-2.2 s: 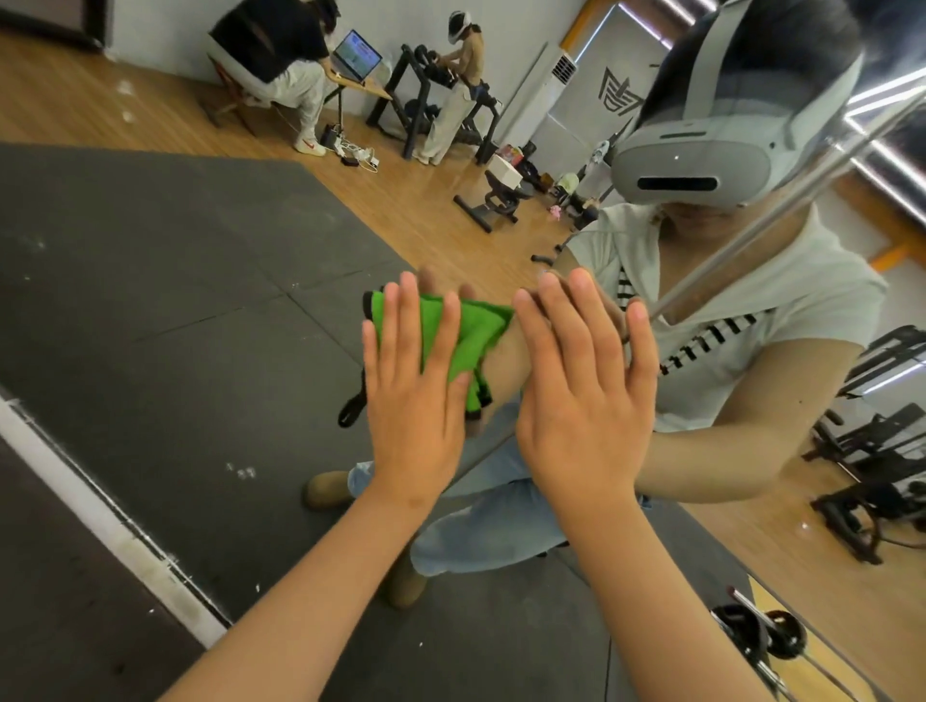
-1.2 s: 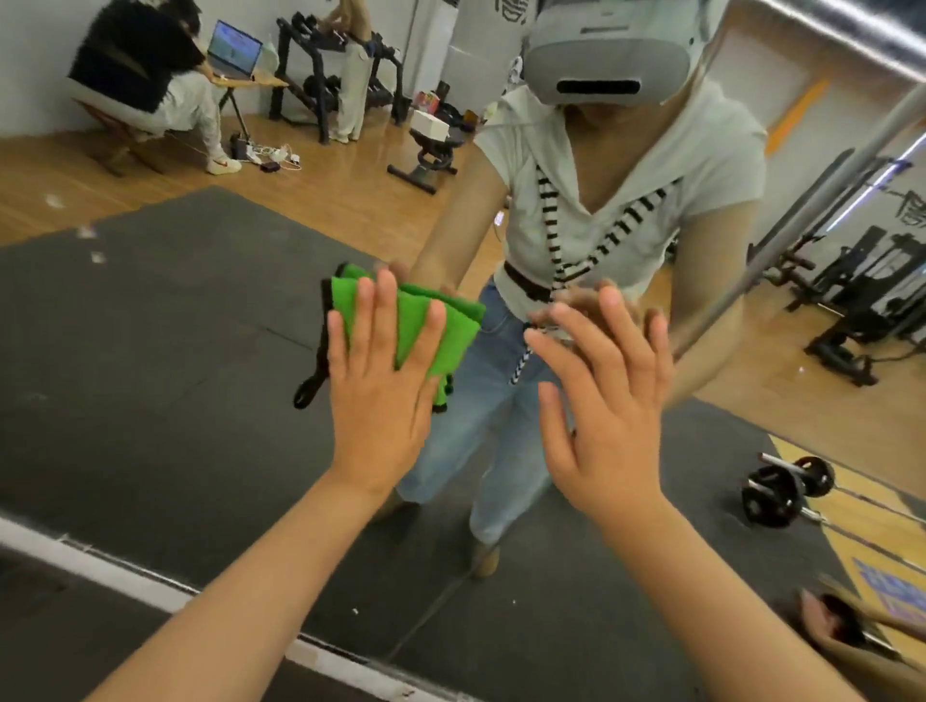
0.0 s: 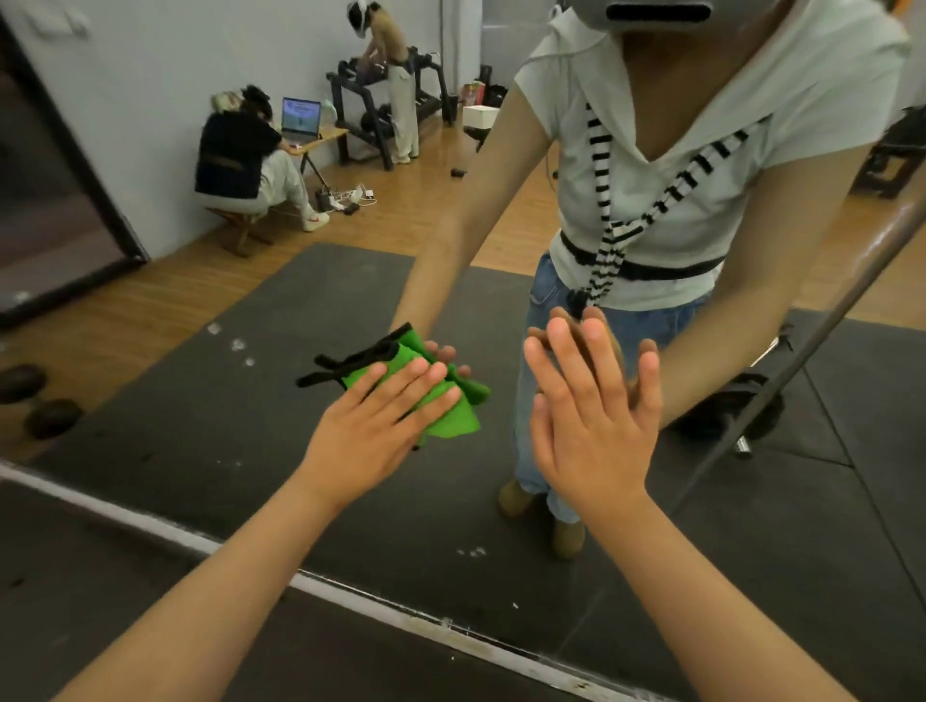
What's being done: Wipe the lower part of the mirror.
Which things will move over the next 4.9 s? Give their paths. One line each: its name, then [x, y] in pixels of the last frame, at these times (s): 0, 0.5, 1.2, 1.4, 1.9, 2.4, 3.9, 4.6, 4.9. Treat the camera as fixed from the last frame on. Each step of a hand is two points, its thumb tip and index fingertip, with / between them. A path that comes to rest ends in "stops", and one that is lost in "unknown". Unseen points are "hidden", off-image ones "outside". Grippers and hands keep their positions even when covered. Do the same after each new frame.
green cleaning cloth with black trim: [409, 391] [316, 357] [242, 356] [164, 296] [233, 322] [255, 342] [81, 257] [55, 270] [52, 250]
left hand: [416, 416]/[452, 380] [354, 388]/[332, 326] [245, 368]/[256, 341] [202, 309]/[140, 251] [265, 351]/[245, 303] [252, 343]/[282, 334] [99, 279]/[107, 259] [60, 296]/[95, 287] [60, 262]/[69, 249]
right hand: [551, 381]/[543, 325] [375, 349]/[362, 279] [355, 359]/[334, 309] [356, 357]/[335, 310] [351, 359]/[336, 309] [352, 360]/[330, 311] [279, 347]/[279, 293] [168, 275]/[119, 219] [164, 275]/[113, 217]

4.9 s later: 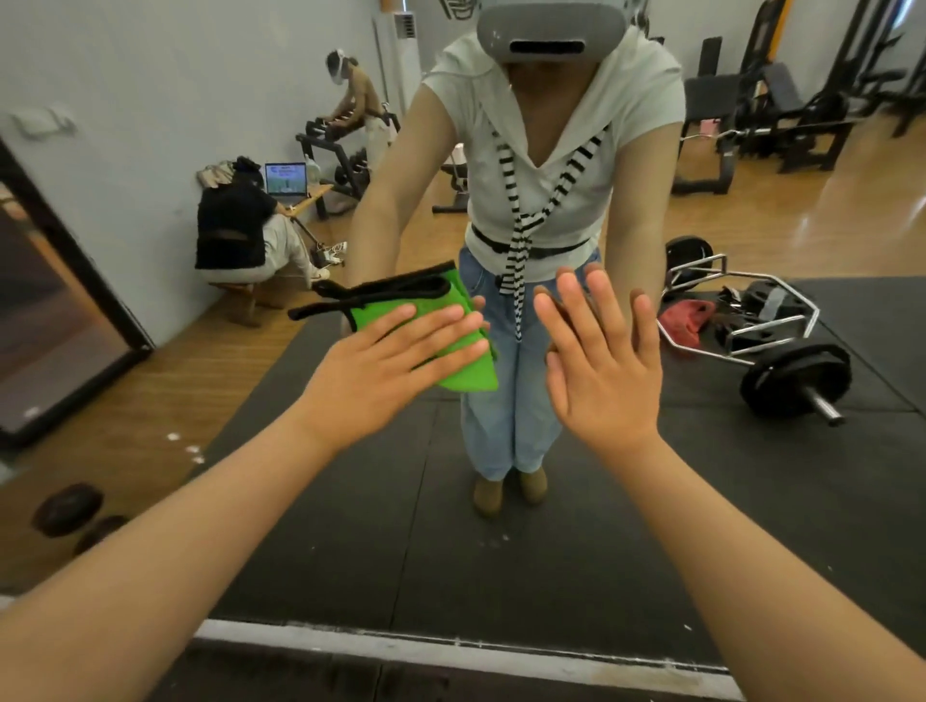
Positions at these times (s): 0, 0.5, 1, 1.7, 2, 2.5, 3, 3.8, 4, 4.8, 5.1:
green cleaning cloth with black trim: [427, 336] [461, 352] [452, 337] [385, 312] [341, 384] [222, 344] [162, 312] [126, 325] [157, 359] [183, 452] [137, 413]
left hand: [409, 349]/[477, 330] [454, 367]/[515, 346] [490, 387]/[519, 338] [398, 342]/[441, 313] [325, 384]/[390, 390] [229, 374]/[268, 345] [185, 344]/[195, 305] [179, 356]/[134, 292] [196, 384]/[173, 342] [178, 458]/[215, 453] [138, 421]/[157, 407]
right hand: [556, 340]/[549, 284] [554, 340]/[548, 287] [557, 337]/[549, 287] [544, 341]/[553, 279] [529, 382]/[554, 314] [306, 397]/[327, 335] [279, 351]/[247, 296] [284, 358]/[241, 308] [281, 353]/[248, 307] [178, 356]/[129, 307] [161, 356]/[124, 308]

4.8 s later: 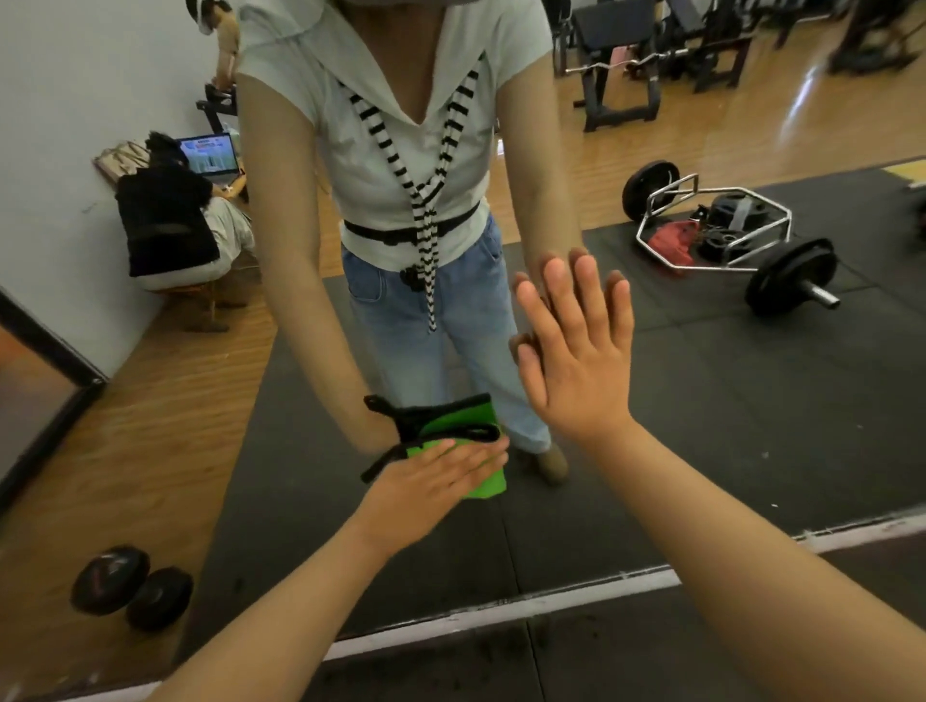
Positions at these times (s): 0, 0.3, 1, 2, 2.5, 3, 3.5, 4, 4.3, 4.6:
green cleaning cloth with black trim: [454, 454] [442, 416] [454, 444] [472, 452] [488, 447] [475, 477] [513, 452] stops
left hand: [445, 463]/[502, 445] [430, 428]/[485, 401] [456, 463]/[488, 425] [471, 472]/[507, 433] [483, 468]/[517, 422] [480, 470]/[435, 442] [484, 462]/[506, 450] [492, 446]/[497, 465] stops

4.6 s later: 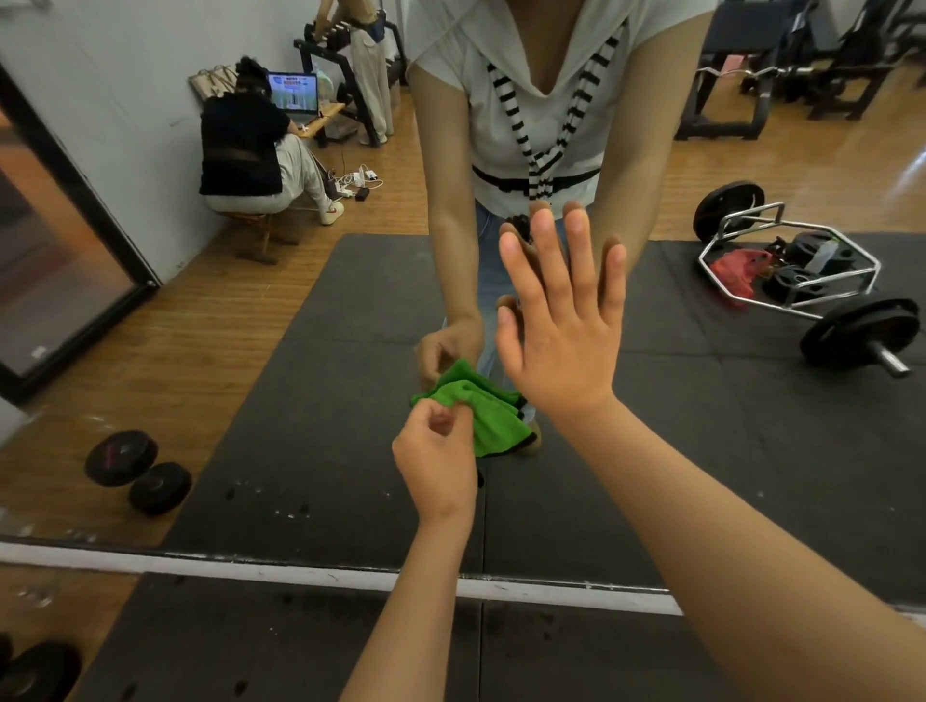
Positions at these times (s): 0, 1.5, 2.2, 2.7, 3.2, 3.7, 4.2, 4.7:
green cleaning cloth with black trim: [477, 415] [469, 425] [490, 408] [386, 433] [486, 396] [469, 397] [473, 399] [462, 399]
left hand: [458, 405]/[462, 426] [446, 412]/[448, 434] [469, 394]/[463, 415] [371, 424]/[366, 443] [472, 376]/[464, 396] [431, 382]/[446, 377] [406, 385]/[432, 366] [343, 338]/[401, 313]
right hand: [515, 289]/[522, 225] [515, 285]/[527, 221] [516, 288]/[526, 223] [512, 292]/[526, 221] [505, 298]/[525, 222] [478, 408]/[485, 370] [433, 395]/[478, 385] [454, 386]/[473, 388]

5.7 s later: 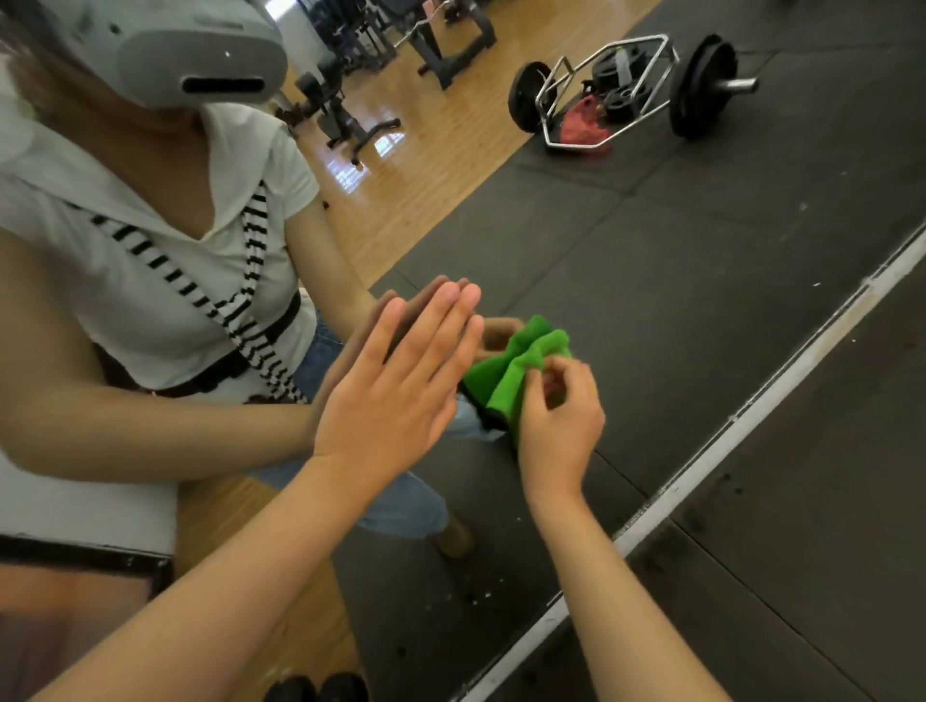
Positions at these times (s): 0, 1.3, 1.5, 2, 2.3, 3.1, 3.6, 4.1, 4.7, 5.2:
green cleaning cloth with black trim: [527, 376] [538, 342] [549, 354] [553, 351] [556, 351] [566, 378] [546, 359] [509, 367] [461, 233] outside
left hand: [451, 368]/[474, 299] [451, 367]/[475, 297] [452, 367]/[475, 297] [451, 366]/[477, 294] [451, 364]/[473, 295] [452, 367]/[473, 295] [450, 364]/[475, 296] [452, 366]/[477, 298] [336, 298]/[280, 169] [185, 170]/outside
right hand: [536, 373]/[535, 369] [551, 337]/[551, 342] [557, 346]/[561, 356] [561, 340]/[568, 348] [560, 344]/[568, 353] [574, 370]/[576, 373] [558, 352]/[563, 361] [524, 357]/[535, 364] [474, 219]/[476, 206] outside

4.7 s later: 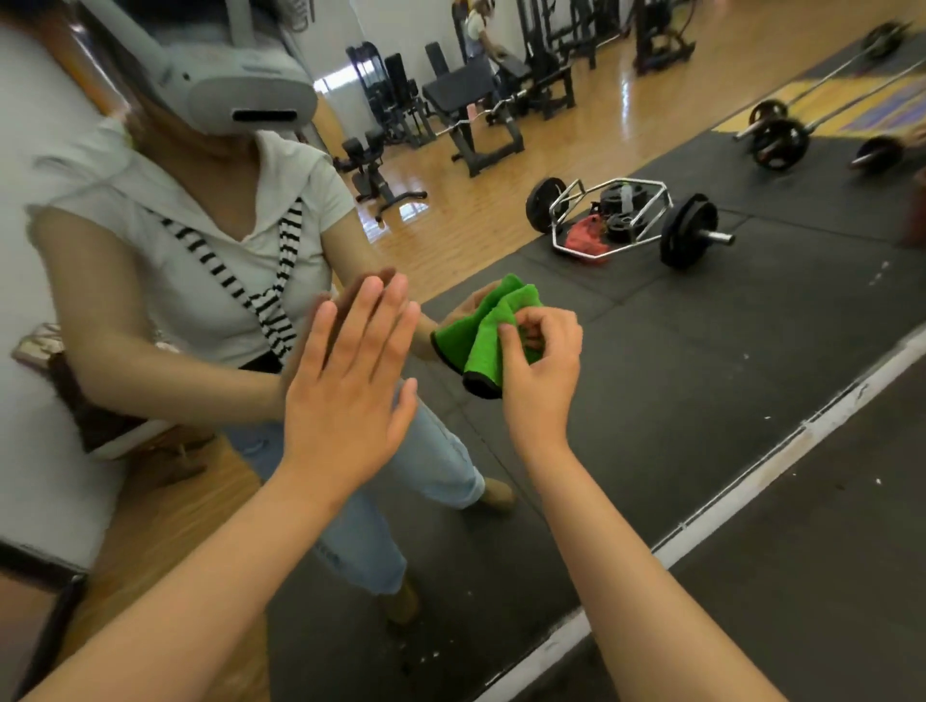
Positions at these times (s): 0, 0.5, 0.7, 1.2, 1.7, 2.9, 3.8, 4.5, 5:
green cleaning cloth with black trim: [496, 337] [514, 196] [517, 207] [509, 170] [570, 177] [315, 327] [206, 225] [352, 140] [323, 267]
left hand: [405, 365]/[401, 283] [344, 273]/[327, 181] [345, 274]/[327, 181] [343, 275]/[328, 187] [344, 275]/[327, 188] [131, 362]/[49, 272] [138, 381]/[67, 299] [144, 383]/[76, 301] [144, 383]/[76, 299]
right hand: [506, 329]/[511, 323] [465, 191]/[536, 121] [453, 222]/[512, 142] [471, 215]/[457, 120] [531, 194]/[552, 98] [275, 351]/[232, 263] [179, 272]/[111, 176] [328, 180]/[326, 58] [289, 323]/[238, 260]

